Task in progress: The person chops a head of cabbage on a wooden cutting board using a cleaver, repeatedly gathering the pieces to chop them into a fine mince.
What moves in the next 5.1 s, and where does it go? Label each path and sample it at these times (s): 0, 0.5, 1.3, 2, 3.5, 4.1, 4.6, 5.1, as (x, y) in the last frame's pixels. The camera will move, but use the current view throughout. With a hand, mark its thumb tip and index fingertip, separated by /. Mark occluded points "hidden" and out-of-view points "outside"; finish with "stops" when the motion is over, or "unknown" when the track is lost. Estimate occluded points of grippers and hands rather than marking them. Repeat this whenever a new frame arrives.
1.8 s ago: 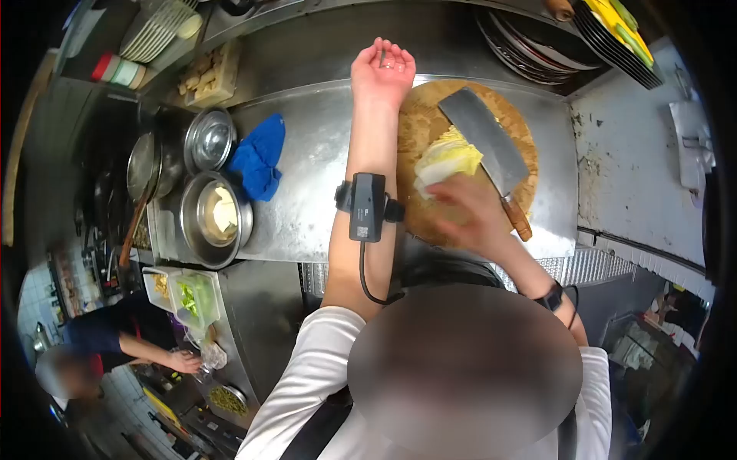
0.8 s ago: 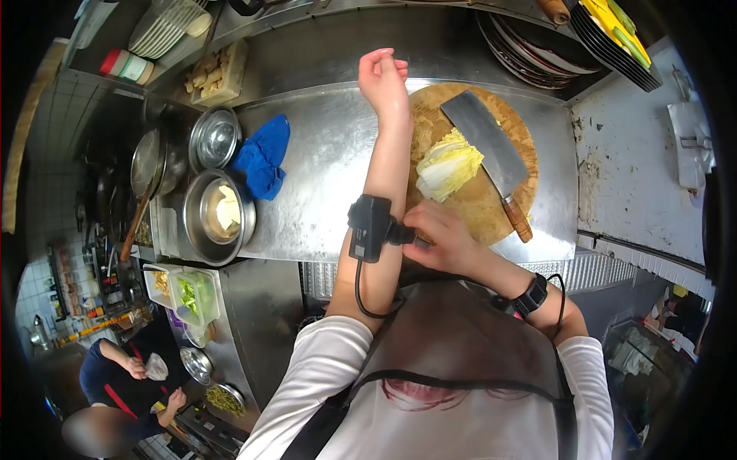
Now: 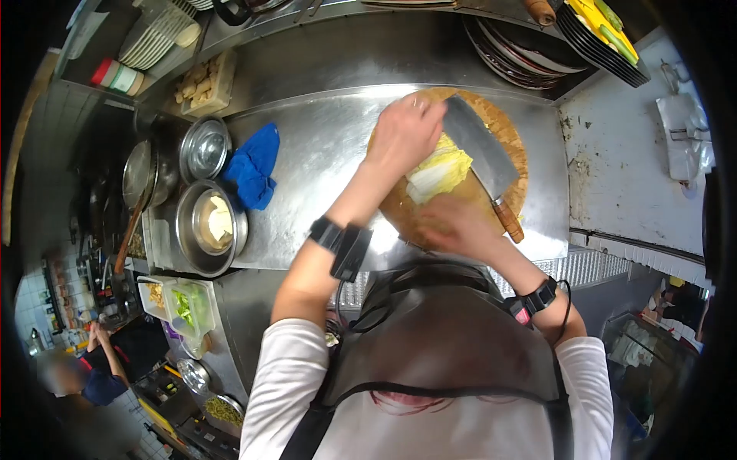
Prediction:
steel cleaver with wooden handle: (484, 154) (484, 154) (487, 146) (461, 144) (474, 140) (463, 145) (447, 145) (469, 161)
pale yellow napa cabbage: (441, 170) (441, 170) (443, 160) (447, 153) (441, 161) (440, 163) stops
left hand: (435, 115)/(436, 113) (431, 130)/(430, 127) (441, 198)/(428, 141) (445, 196)/(420, 146) (441, 193)/(421, 151) (443, 199)/(420, 144) (441, 195)/(422, 150) (438, 198)/(416, 152)
right hand: (429, 229)/(429, 214) (392, 195)/(392, 187) (514, 195)/(517, 181) (494, 192)/(499, 186) (501, 192)/(509, 185) (492, 190)/(499, 184) (477, 190)/(485, 183) (502, 212)/(511, 205)

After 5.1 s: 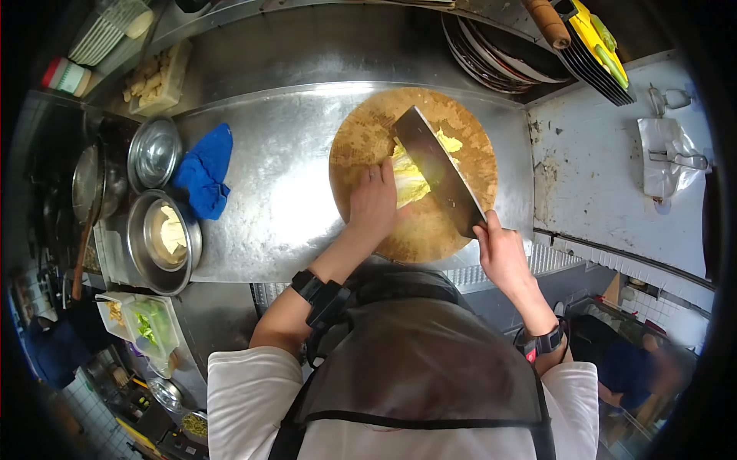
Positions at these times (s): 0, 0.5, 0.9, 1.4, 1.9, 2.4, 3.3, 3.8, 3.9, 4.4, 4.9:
steel cleaver with wooden handle: (443, 172) (430, 155) (441, 173) (462, 144) (462, 157) stops
left hand: (408, 209)/(386, 160) (407, 210)/(385, 158) (405, 214)/(379, 163) (400, 204)/(376, 148) (413, 171)/(415, 146) (536, 302)/(535, 294) (607, 331)/(606, 331) (599, 339)/(598, 337) (599, 340)/(598, 340) (597, 353)/(596, 354) (581, 395)/(579, 396)
right hand: (478, 227)/(488, 220) (460, 204)/(468, 195) (476, 230)/(484, 222) (485, 196)/(495, 181) (517, 201)/(522, 197) (581, 302)/(579, 298) (549, 365)/(552, 360) (565, 362)/(572, 355) (559, 358)/(564, 353) (558, 349)/(557, 344) (551, 359)/(551, 353)

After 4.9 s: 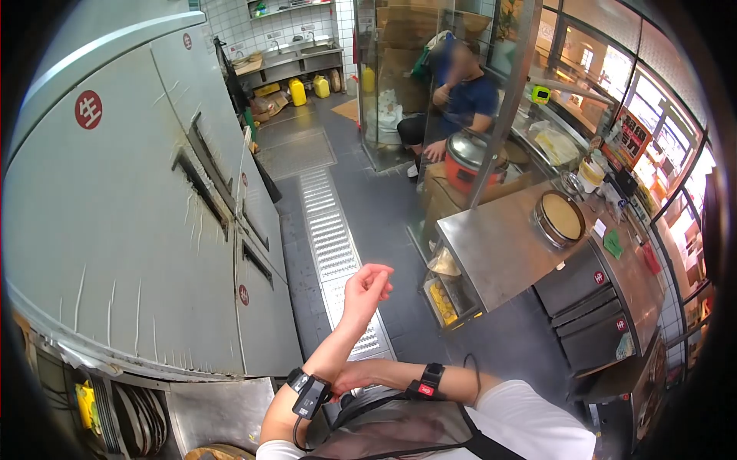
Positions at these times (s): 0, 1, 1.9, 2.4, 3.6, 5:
left hand: (384, 271)/(390, 270) (317, 263)/(319, 262) (335, 299)/(335, 297) (254, 420)/(253, 417) outside unknown
right hand: (325, 393)/(318, 393) (337, 366)/(322, 353) (336, 402)/(331, 404) (305, 457)/outside outside outside

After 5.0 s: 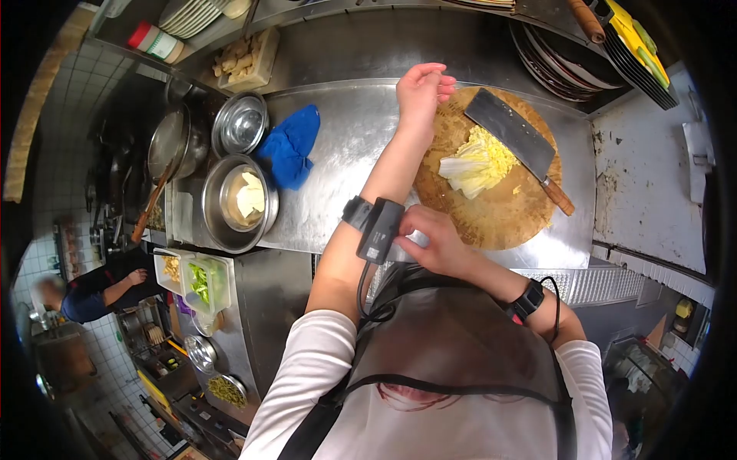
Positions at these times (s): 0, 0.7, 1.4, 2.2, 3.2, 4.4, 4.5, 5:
steel cleaver with wooden handle: (515, 139) (515, 139) (515, 139) (515, 139) (526, 140) (503, 159) (503, 160) (494, 146)
left hand: (439, 72)/(444, 68) (448, 74)/(453, 70) (458, 72)/(462, 68) (521, 110)/(525, 107) (477, 194)/(472, 156) (479, 180)/(481, 169) stops
right hand: (398, 240)/(405, 231) (413, 256)/(413, 244) (428, 254)/(428, 245) (426, 245)/(413, 227) (553, 200)/(558, 194) (538, 211)/(545, 206) (537, 213)/(544, 208) (525, 195)/(532, 188)

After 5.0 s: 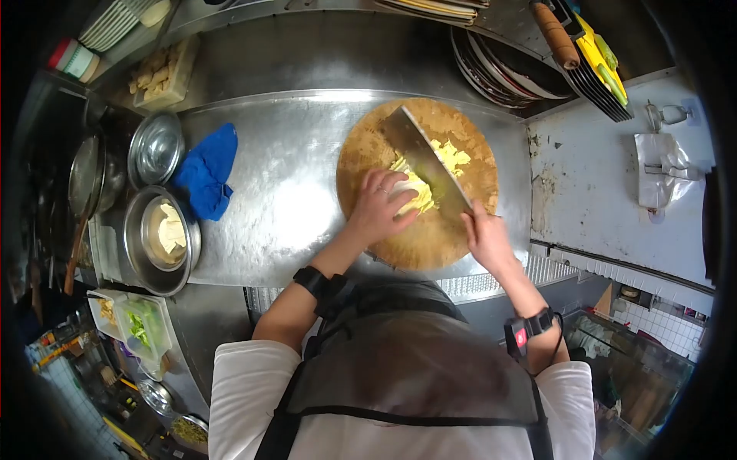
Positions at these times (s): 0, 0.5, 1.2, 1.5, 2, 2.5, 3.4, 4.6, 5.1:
steel cleaver with wooden handle: (430, 166) (423, 167) (430, 177) (423, 165) (426, 179) (409, 168) (441, 201) (424, 203) (410, 184)
pale yellow napa cabbage: (411, 189) (413, 193) (408, 193) (409, 194) (405, 195) (406, 199) (409, 203) (405, 204) (403, 202)
left hand: (411, 205)/(413, 193) (410, 200)/(411, 190) (405, 202)/(406, 188) (407, 205)/(406, 190) (404, 205)/(404, 191) (401, 203)/(400, 187) (416, 217)/(403, 187) (404, 220)/(404, 201) (404, 216)/(403, 196)
right hand: (465, 217)/(472, 208) (458, 219)/(465, 210) (462, 227)/(472, 222) (458, 214)/(466, 209) (461, 231)/(470, 226) (442, 214)/(453, 210) (476, 243)/(485, 236) (466, 243)/(476, 238) (448, 232)/(459, 227)

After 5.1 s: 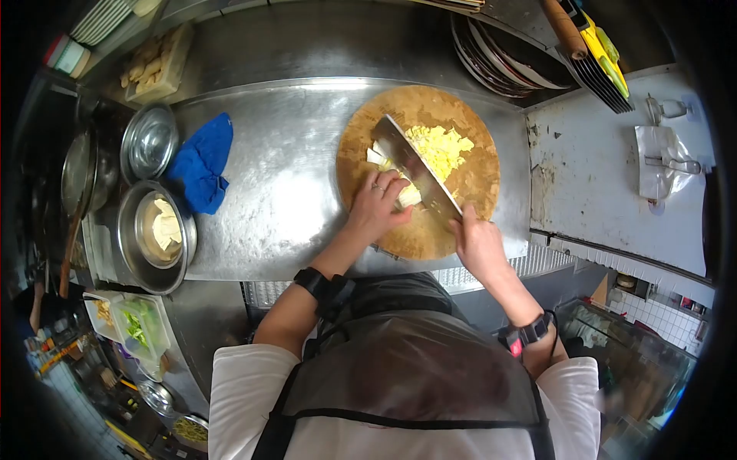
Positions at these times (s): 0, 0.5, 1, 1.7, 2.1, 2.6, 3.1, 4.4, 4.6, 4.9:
steel cleaver with wooden handle: (419, 170) (413, 173) (431, 194) (404, 166) (426, 190) (409, 175) (414, 168) (403, 163) (406, 169) (403, 178)
pale yellow napa cabbage: (407, 191) (408, 195) (406, 196) (407, 195) (404, 198) (400, 193) (400, 201) (386, 192) stops
left hand: (407, 205)/(407, 184) (405, 211)/(409, 191) (405, 210)/(403, 194) (405, 209)/(405, 191) (405, 209)/(402, 194) (404, 206)/(398, 189) (400, 213)/(399, 197) (393, 207)/(382, 186) (397, 206)/(388, 187) (393, 206)/(392, 194)
right hand: (453, 221)/(464, 215) (450, 213)/(459, 205) (472, 240)/(482, 232) (440, 213)/(449, 207) (466, 240)/(477, 235) (445, 223)/(456, 217) (452, 220)/(463, 212) (438, 209)/(447, 201) (447, 220)/(456, 209) (444, 227)/(453, 217)

